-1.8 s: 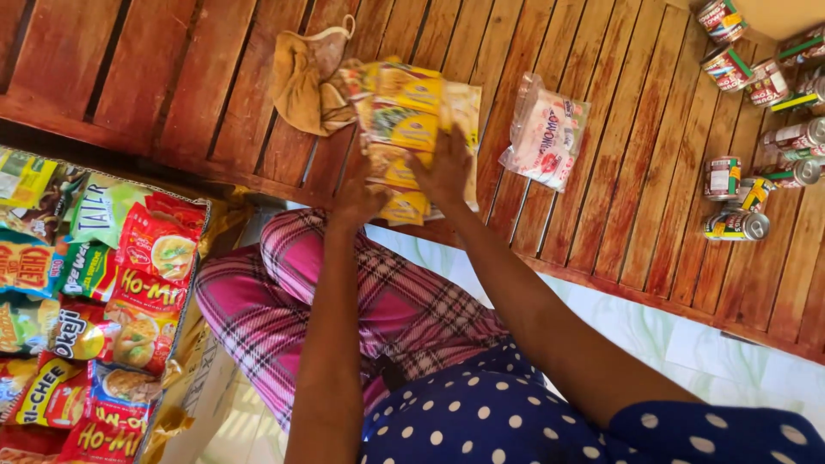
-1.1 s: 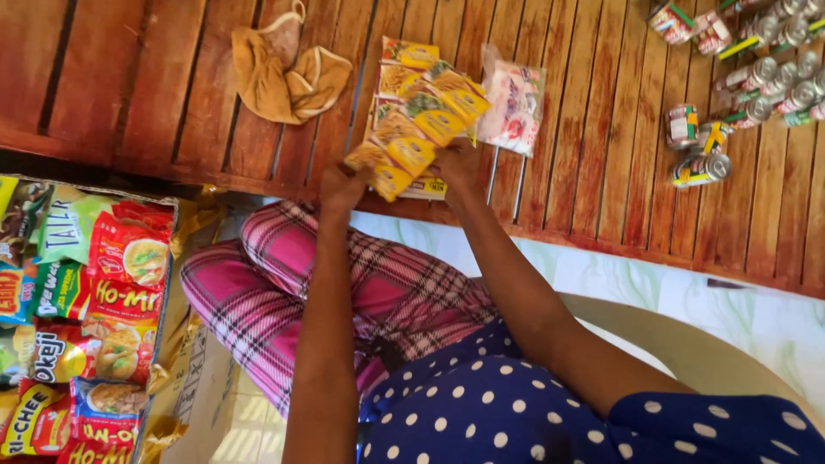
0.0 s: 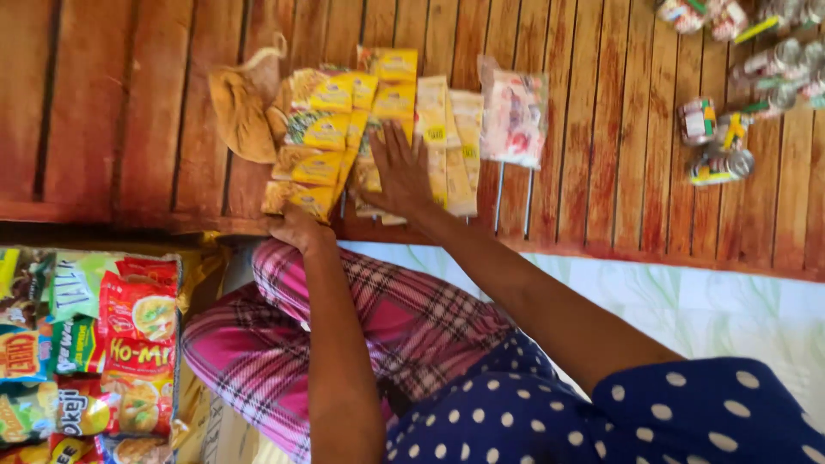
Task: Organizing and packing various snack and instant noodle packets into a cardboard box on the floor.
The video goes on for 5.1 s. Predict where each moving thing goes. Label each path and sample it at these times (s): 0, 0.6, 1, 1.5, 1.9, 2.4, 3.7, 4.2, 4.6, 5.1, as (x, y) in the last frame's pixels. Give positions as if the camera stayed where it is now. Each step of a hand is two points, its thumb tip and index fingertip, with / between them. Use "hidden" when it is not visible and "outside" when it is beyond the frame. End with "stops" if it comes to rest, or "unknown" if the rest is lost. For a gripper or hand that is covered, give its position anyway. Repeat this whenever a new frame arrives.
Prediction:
long strip of yellow oyster sauce sachets: (316, 142) (364, 154) (367, 138) (381, 135) (356, 155) (376, 136) (313, 173) (318, 173) (323, 175) (355, 136)
tan cleaning cloth: (247, 110) (247, 110) (237, 88) (328, 145) (382, 89) (314, 153) (366, 159) (365, 164) (374, 161) (432, 98)
folded strip of yellow oyster sauce sachets: (387, 110) (481, 90) (483, 81) stops
stack of flat cream-colored packets: (441, 152) (473, 157) (479, 142) stops
white and red plastic seasoning bag: (513, 116) (568, 109) (571, 99) stops
left hand: (280, 197)/(263, 198) (314, 185)/(306, 175) (307, 182)/(301, 172) (298, 178)/(297, 167) (300, 182)/(303, 179) (299, 185)/(299, 175) (323, 156)/(316, 150) (337, 169)/(339, 164) (330, 165)/(333, 161) (301, 164)/(302, 155)
right hand: (354, 191)/(372, 127) (464, 150)/(486, 98) (220, 135)/(212, 60) (297, 189)/(287, 151) (362, 105)/(354, 101) (295, 187)/(284, 174) (354, 148)/(347, 136) (346, 169)/(352, 134) (358, 154)/(360, 136) (415, 96)/(408, 74)

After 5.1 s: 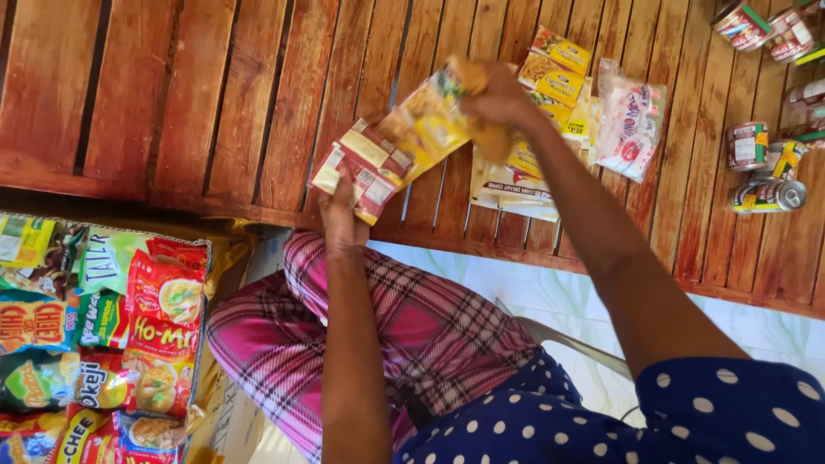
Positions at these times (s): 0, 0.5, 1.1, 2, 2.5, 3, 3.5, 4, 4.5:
long strip of yellow oyster sauce sachets: (400, 142) (422, 112) (427, 93) (406, 116) (378, 121) (368, 125) (418, 74) (378, 110) (368, 123)
tan cleaning cloth: (485, 110) (481, 41) (384, 92) (413, 60) (406, 14) (441, 31) (440, 32) (399, 74) (430, 54)
left hand: (345, 167)/(346, 157) (328, 182)/(337, 179) (318, 192)/(334, 183) (295, 200)/(313, 189) (224, 210)/(241, 198) (209, 193)/(235, 182) (347, 81)/(339, 60) (294, 168)/(293, 167) (291, 185)/(256, 184)
right hand: (463, 105)/(458, 81) (475, 0)/outside (390, 109)/(383, 89) (425, 81)/(418, 70) (426, 41)/(420, 22) (448, 57)/(443, 38) (448, 65)/(445, 43) (393, 126)/(391, 91) (440, 92)/(434, 74)

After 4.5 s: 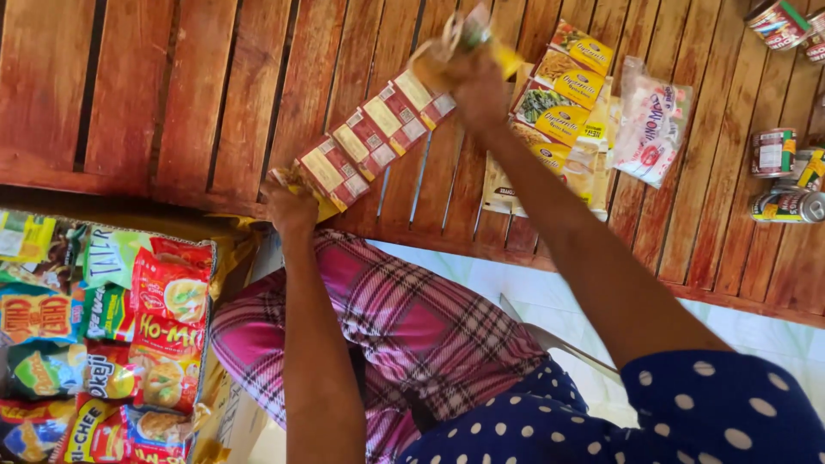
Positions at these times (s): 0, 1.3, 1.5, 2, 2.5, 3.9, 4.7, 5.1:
long strip of yellow oyster sauce sachets: (384, 126) (427, 89) (426, 96) (428, 87) (423, 103) (413, 125) (431, 82) (397, 140)
tan cleaning cloth: (449, 58) (347, 84) (329, 147) (380, 124) (392, 198) (441, 23) (482, 57) (403, 65)
left hand: (307, 186)/(274, 185) (296, 178)/(295, 185) (298, 183)/(294, 178) (296, 175)/(297, 166) (385, 73)/(384, 80) (382, 171)/(357, 175) (443, 181)/(453, 172) (426, 242)/(404, 201)
right hand: (457, 96)/(452, 78) (366, 122)/(371, 100) (352, 161)/(320, 162) (391, 187)/(379, 136) (376, 167)/(381, 149) (446, 52)/(447, 35) (519, 37)/(483, 36) (410, 129)/(401, 93)

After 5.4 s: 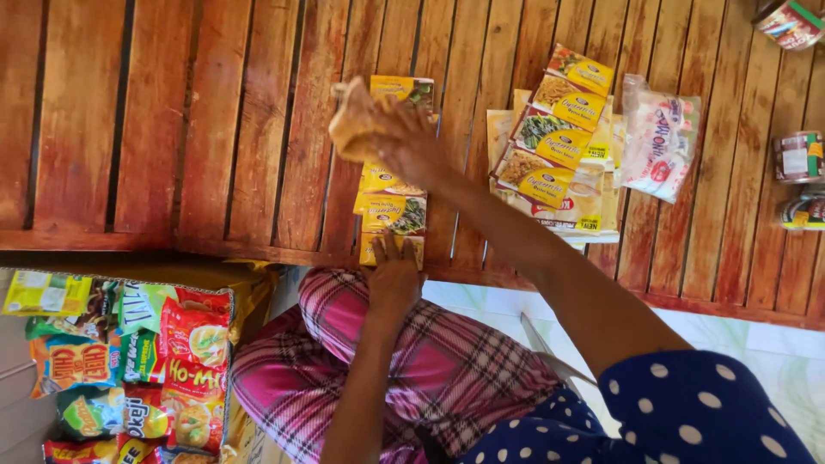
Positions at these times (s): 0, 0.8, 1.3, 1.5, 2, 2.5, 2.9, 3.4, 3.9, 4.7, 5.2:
long strip of yellow oyster sauce sachets: (393, 178) (402, 156) (402, 164) (401, 166) (369, 169) (333, 271) (343, 282) (333, 263) (290, 251) (334, 176) (375, 147)
tan cleaning cloth: (361, 125) (367, 202) (485, 93) stops
left hand: (426, 278)/(406, 240) (397, 253)/(397, 235) (399, 233)/(389, 215) (389, 231)/(379, 214) (334, 212)/(339, 200) (284, 345)/(281, 317) (257, 380)/(285, 339) (241, 323)/(283, 288) (180, 209)/(286, 158) (366, 335)/(232, 222) (337, 299)/(330, 267)
right hand: (372, 159)/(363, 142) (395, 235)/(372, 216) (420, 84)/(431, 58) (427, 107)/(436, 79) (368, 129)/(372, 123) (371, 227)/(363, 222) (383, 245)/(369, 206) (410, 155)/(400, 150) (248, 197)/(179, 159) unknown

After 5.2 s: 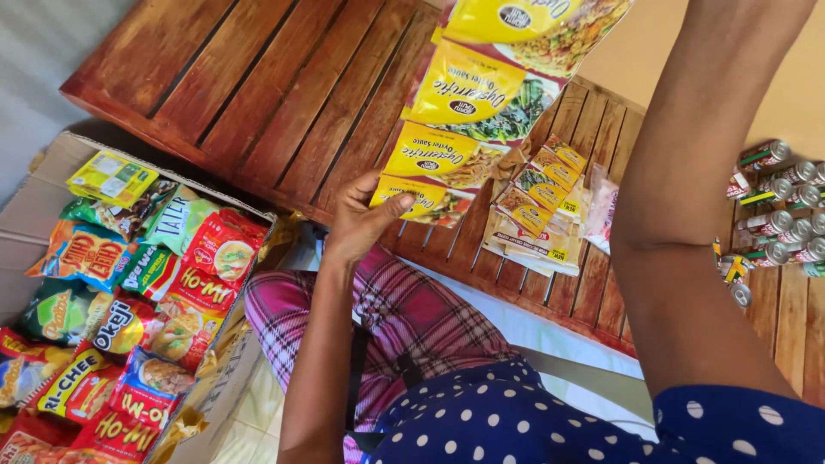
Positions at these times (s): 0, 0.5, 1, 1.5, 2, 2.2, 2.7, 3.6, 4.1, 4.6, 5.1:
long strip of yellow oyster sauce sachets: (483, 90) (566, 31) (474, 127) (454, 166) (435, 171) (435, 169) (412, 171) (310, 231) (156, 262) (42, 256) (39, 248)
left hand: (411, 197)/(410, 177) (349, 131)/(431, 123) (435, 167)/(426, 120) (446, 205)/(437, 157) (422, 180)/(403, 156) (418, 178)/(403, 152) (396, 169)/(383, 147) (275, 261)/(240, 231) (117, 288)/(126, 285) (44, 296)/(26, 294) (44, 286)/(20, 278)

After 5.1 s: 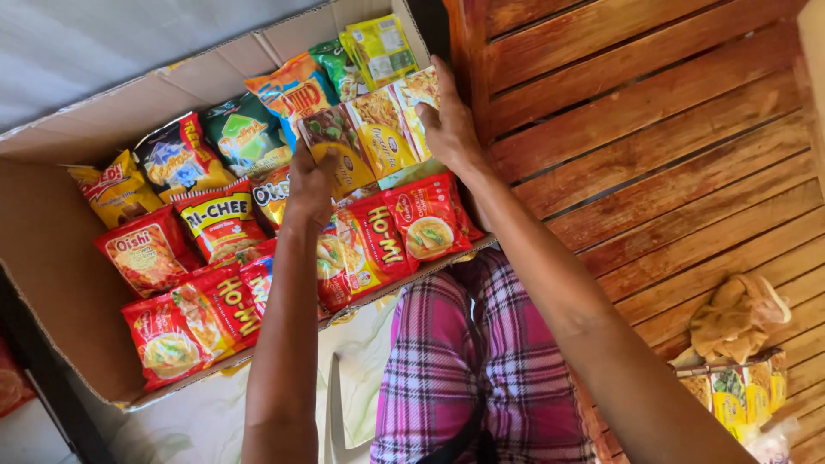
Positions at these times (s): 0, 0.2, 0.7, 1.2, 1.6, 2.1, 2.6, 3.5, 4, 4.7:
long strip of yellow oyster sauce sachets: (376, 131) (393, 119) (550, 199) (656, 352) (610, 311) (397, 189) (390, 183) (417, 177) stops
tan cleaning cloth: (739, 317) (739, 317) (739, 317) (739, 317) (739, 317) (739, 317) (739, 317) (739, 317) (739, 317) (711, 357)
left hand: (339, 151)/(329, 127) (349, 140)/(341, 127) (563, 219)/(557, 192) (713, 379)/(706, 361) (633, 313)/(630, 297) (357, 218)/(345, 210) (364, 192)/(348, 191) (396, 171)/(405, 133) (406, 143)/(426, 87) (803, 432)/outside
right hand: (421, 108)/(438, 54) (446, 101)/(467, 45) (645, 235)/(684, 212) (759, 416)/(781, 418) (707, 352)/(719, 345) (452, 185)/(467, 149) (423, 172)/(435, 123) (437, 251)/(424, 216) (508, 310)/(501, 285) outside

